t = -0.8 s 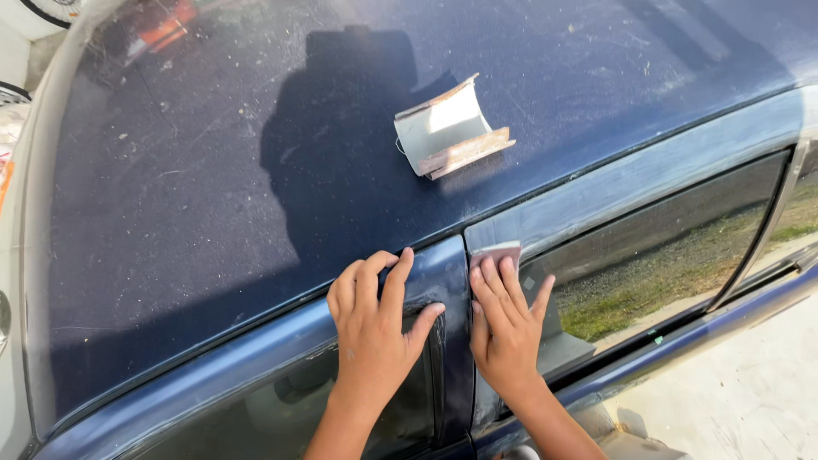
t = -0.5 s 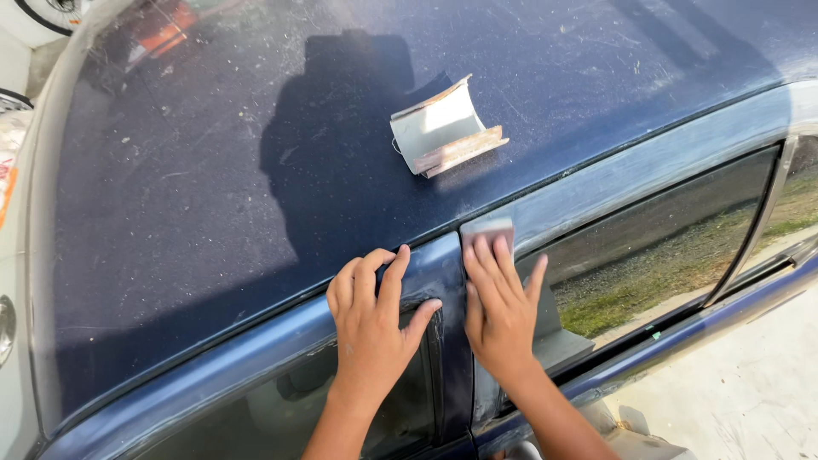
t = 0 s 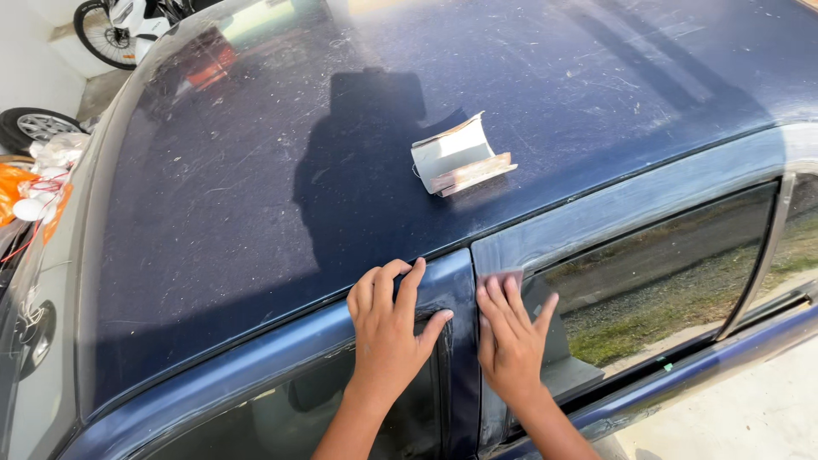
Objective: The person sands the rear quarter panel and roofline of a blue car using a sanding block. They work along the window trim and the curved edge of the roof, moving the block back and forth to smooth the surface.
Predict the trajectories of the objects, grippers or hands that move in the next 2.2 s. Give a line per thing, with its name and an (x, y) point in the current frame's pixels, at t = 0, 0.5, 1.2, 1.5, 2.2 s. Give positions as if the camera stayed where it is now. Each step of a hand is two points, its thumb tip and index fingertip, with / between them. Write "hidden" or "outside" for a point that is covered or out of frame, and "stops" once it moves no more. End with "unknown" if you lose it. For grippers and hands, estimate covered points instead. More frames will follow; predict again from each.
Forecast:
small folded brown sandpaper piece: (500, 284) (489, 230) (493, 229) (495, 218) (552, 201)
right hand: (484, 312)/(475, 285) (473, 272)/(466, 241) (489, 265)/(486, 229) (490, 259)/(487, 228) (520, 245)/(523, 213)

